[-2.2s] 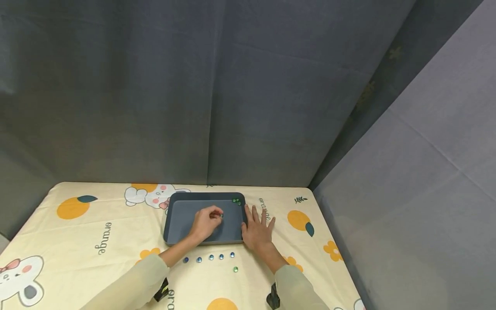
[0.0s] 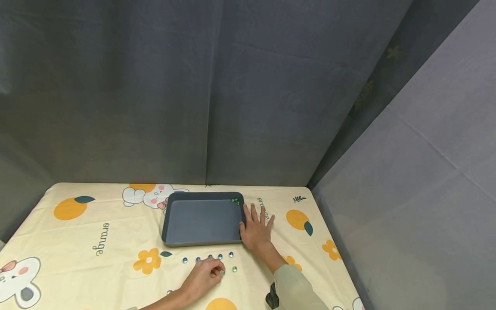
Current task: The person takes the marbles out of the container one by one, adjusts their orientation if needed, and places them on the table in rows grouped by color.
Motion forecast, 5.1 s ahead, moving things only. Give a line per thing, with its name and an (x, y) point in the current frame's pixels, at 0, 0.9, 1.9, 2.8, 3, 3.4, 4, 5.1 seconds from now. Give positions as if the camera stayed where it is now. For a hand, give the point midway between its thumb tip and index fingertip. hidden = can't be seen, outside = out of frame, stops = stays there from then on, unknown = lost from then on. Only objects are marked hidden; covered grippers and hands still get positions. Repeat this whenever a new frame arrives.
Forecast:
left hand: (231, 269) (232, 268) (232, 250) (238, 213) (239, 210) (241, 207) (241, 202) (241, 200)

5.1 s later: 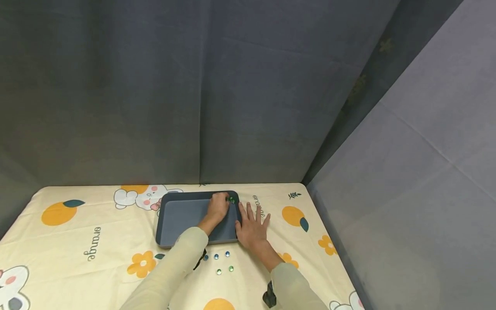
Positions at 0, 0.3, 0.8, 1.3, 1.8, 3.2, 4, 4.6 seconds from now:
green glass marble: (228, 198) (227, 199) (222, 203) (217, 211) (216, 223) (207, 271) stops
left hand: (237, 199) (235, 199) (231, 203) (227, 208) (224, 220) (216, 268) stops

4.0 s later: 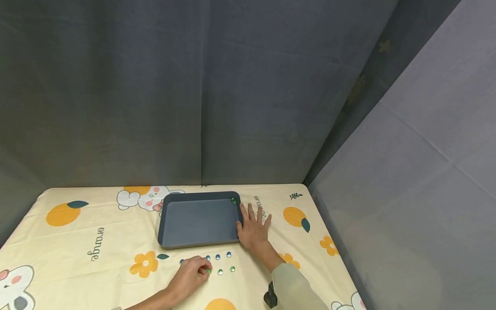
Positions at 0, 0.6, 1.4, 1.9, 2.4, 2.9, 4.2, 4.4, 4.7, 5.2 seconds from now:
left hand: (218, 268) (217, 267) (223, 244) (229, 225) (239, 214) (240, 208) (242, 202) stops

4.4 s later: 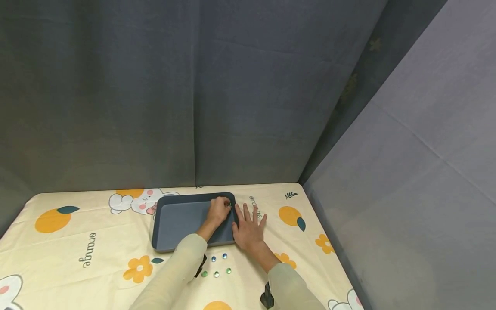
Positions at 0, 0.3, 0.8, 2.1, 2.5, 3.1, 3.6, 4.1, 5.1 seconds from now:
green glass marble: (229, 204) (229, 204) (228, 205) (213, 209) (209, 215) (199, 235) (190, 254) (192, 274) (192, 277)
left hand: (237, 203) (237, 204) (238, 205) (223, 209) (219, 214) (209, 232) (200, 253) (203, 270) (202, 274)

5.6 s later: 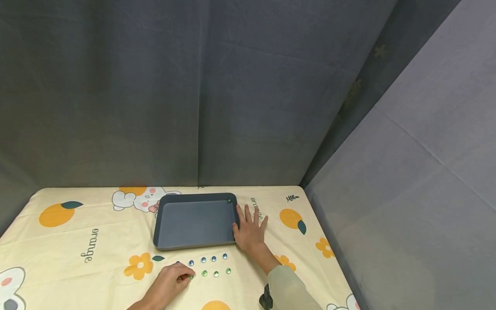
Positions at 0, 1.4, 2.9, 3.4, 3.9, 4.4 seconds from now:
left hand: (202, 273) (218, 228) (237, 201) (238, 201) (239, 203) (233, 205)

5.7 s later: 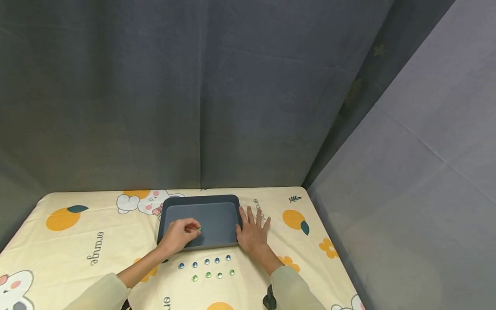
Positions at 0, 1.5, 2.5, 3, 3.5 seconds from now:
green glass marble: (200, 229) (184, 278) stops
left hand: (210, 228) (194, 277) stops

